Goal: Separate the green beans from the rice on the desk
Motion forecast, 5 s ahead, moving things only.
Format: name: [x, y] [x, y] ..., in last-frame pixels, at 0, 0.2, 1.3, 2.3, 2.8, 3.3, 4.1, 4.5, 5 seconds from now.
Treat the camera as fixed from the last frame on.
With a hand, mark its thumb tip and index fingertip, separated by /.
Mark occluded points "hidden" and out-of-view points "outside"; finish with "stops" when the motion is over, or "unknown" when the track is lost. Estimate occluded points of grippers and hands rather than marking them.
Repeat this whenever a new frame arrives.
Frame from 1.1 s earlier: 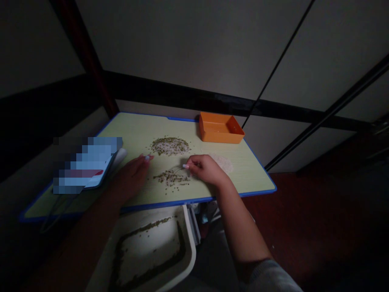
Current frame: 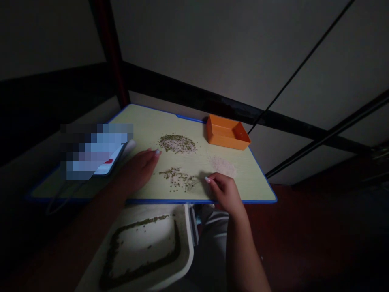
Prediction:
clear plastic protractor: [202, 182] [202, 184] [195, 180] [191, 178] [189, 176] [189, 178] [191, 179] [189, 181] [187, 181]
right hand: [207, 179]/[207, 185] [209, 180]/[208, 186] [204, 176]/[202, 181] [200, 176]/[197, 179] [198, 175]/[196, 179] [197, 176]/[195, 180] [200, 176]/[197, 181] [198, 177]/[195, 182] [196, 177]/[193, 181]

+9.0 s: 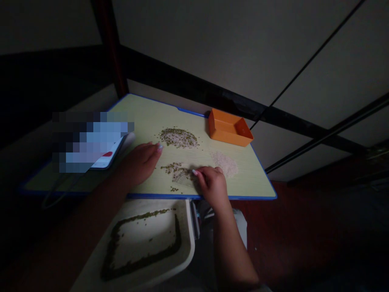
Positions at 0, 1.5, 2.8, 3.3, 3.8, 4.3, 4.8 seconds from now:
clear plastic protractor: [186, 175] [180, 176] [207, 169] [187, 167] [199, 170] [202, 174] [202, 174]
left hand: [160, 149]/[163, 154] [161, 149]/[164, 152] [160, 149]/[161, 150] [160, 150]/[161, 147] [159, 149]/[161, 147] [161, 152]/[162, 147] [155, 161]/[157, 151]
right hand: [195, 172]/[194, 176] [188, 171]/[188, 174] [216, 168]/[215, 173] [196, 164]/[195, 169] [209, 166]/[207, 171] [210, 169]/[208, 172] [211, 170]/[209, 175]

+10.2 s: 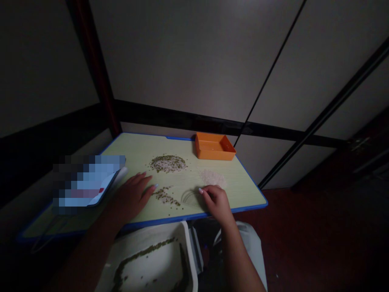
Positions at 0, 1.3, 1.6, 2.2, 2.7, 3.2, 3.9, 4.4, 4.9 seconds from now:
clear plastic protractor: [192, 195] [190, 201] [188, 207] [180, 233] [186, 248] [180, 253] [179, 250] [173, 255] [179, 248]
left hand: [153, 188]/[151, 179] [144, 177]/[146, 175] [145, 179]/[146, 176] [146, 179]/[149, 176] [156, 174]/[155, 170] [163, 167]/[161, 164] [156, 170]/[156, 172] stops
right hand: [201, 191]/[200, 197] [196, 196]/[195, 201] [196, 201]/[195, 206] [193, 226]/[190, 238] [200, 238]/[198, 249] [196, 245]/[194, 255] [190, 243]/[189, 253] [188, 249]/[186, 257] [191, 242]/[188, 254]

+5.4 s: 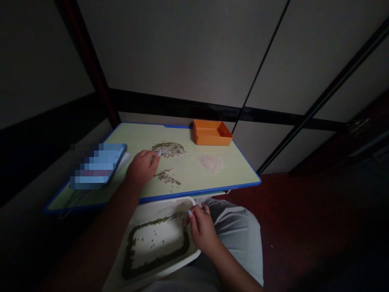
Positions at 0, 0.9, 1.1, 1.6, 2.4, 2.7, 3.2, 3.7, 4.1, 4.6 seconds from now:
clear plastic protractor: [179, 219] [178, 217] [179, 218] [172, 223] stops
right hand: [191, 215]/[187, 222] [190, 212]/[186, 221] [189, 212]/[185, 222] [182, 216]/[180, 224] [185, 215]/[182, 223] stops

